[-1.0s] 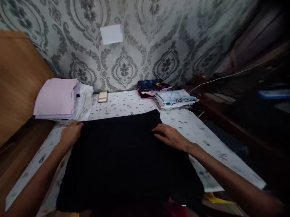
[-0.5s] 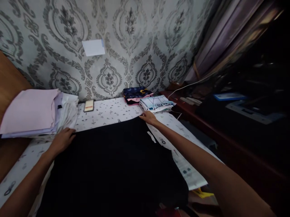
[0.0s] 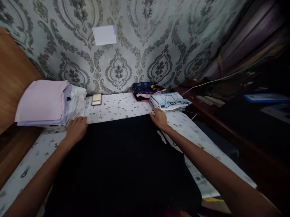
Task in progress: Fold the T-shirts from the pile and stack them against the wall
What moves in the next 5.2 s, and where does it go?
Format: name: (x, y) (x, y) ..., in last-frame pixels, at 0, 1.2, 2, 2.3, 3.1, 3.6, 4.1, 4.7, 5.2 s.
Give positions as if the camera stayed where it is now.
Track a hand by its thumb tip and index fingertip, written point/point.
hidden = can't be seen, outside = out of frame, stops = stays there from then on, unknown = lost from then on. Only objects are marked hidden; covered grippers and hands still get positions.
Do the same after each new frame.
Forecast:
black T-shirt: (122, 162) (120, 161) (119, 163) (120, 163) (124, 159) (122, 162) (114, 167) (116, 165) (117, 170)
left hand: (87, 124)/(87, 119) (93, 135)/(93, 125) (132, 136)/(135, 137) (131, 138)/(133, 139) (115, 130)/(107, 121) (76, 144)/(72, 133) (77, 190)/(82, 171) outside/(76, 199) outside/(124, 198)
right hand: (151, 112)/(151, 111) (142, 124)/(138, 121) (159, 143)/(154, 139) (161, 144)/(155, 141) (137, 123)/(138, 116) (145, 128)/(143, 121) outside/(205, 209) outside/(175, 207) outside

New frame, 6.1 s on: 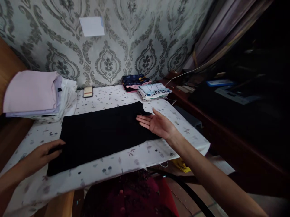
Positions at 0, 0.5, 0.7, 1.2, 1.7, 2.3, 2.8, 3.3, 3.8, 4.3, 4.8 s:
black T-shirt: (105, 133) (107, 131) (110, 130) (111, 127) (111, 127) (112, 126) (112, 126) (112, 125) (111, 126) (111, 129) (112, 131)
left hand: (63, 147)/(66, 146) (88, 134)/(88, 129) (122, 118)/(120, 116) (132, 113)/(129, 111) (131, 113)/(128, 110) (136, 114)/(134, 114) (135, 112)/(133, 112) (134, 112)/(132, 112) (135, 112)/(133, 111) (131, 118)/(133, 112) (132, 131)/(133, 122)
right hand: (152, 108)/(141, 116) (166, 130)/(162, 130) (165, 135)/(162, 133) (165, 133)/(163, 134) (165, 131)/(162, 132) (165, 132)/(161, 131) (165, 132)/(162, 129) (174, 129)/(168, 126) (170, 133)/(164, 129) (134, 119)/(130, 117) (129, 124)/(128, 116)

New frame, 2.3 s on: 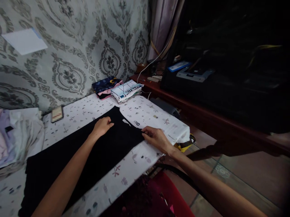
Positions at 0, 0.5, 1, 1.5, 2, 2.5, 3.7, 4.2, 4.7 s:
left hand: (113, 124)/(110, 124) (111, 121)/(109, 122) (110, 122)/(109, 122) (110, 122)/(109, 121) (108, 130)/(109, 121) (110, 147)/(109, 136) (18, 215)/(20, 210) outside/(25, 207) outside/(25, 207)
right hand: (143, 134)/(140, 133) (144, 134)/(141, 131) (150, 128)/(145, 126) (149, 133)/(143, 130) (111, 131)/(107, 129) (107, 137)/(105, 128) (52, 206)/(44, 204) (30, 212)/(30, 212) (30, 207)/(26, 211)

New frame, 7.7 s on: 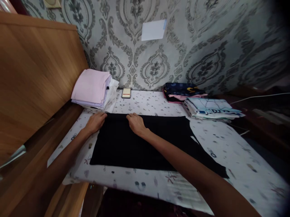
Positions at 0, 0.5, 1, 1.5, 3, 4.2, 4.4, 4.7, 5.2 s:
black T-shirt: (149, 140) (148, 140) (149, 140) (147, 139) (147, 139) (167, 144) stops
left hand: (103, 118)/(106, 119) (106, 117)/(108, 115) (113, 126)/(115, 121) (98, 117)/(102, 114) (105, 116)/(103, 116) (158, 118)/(158, 114) (158, 114)/(156, 115) (155, 116)/(156, 115) (155, 115)/(154, 113)
right hand: (131, 119)/(127, 119) (112, 114)/(110, 113) (112, 116)/(109, 116) (108, 124)/(101, 120) (104, 150)/(109, 146) (170, 166)/(167, 153) (170, 159)/(167, 153) (167, 159)/(164, 151) (173, 160)/(168, 152)

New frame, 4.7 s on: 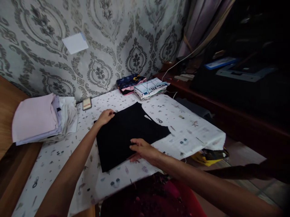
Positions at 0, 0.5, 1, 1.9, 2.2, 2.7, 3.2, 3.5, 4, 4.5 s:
left hand: (113, 115)/(114, 114) (112, 114)/(113, 113) (103, 124)/(103, 118) (114, 139)/(111, 129) (97, 155)/(101, 147) (98, 186)/(107, 170) (96, 197)/(104, 177) (94, 166)/(96, 169) (99, 121)/(97, 122) (97, 120)/(95, 122)
right hand: (128, 145)/(128, 139) (131, 144)/(129, 140) (108, 125)/(109, 117) stops

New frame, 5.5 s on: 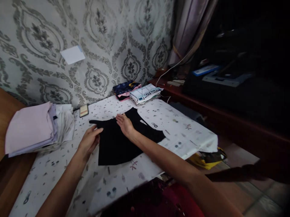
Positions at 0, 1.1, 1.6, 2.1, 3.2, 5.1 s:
black T-shirt: (126, 137) (139, 130) (139, 131) (139, 132) (140, 131) (129, 88)
left hand: (105, 128)/(104, 124) (140, 118)/(135, 113) (142, 121)/(135, 115) (127, 117)/(126, 112) (139, 147)/(131, 135) (119, 89)/(115, 86)

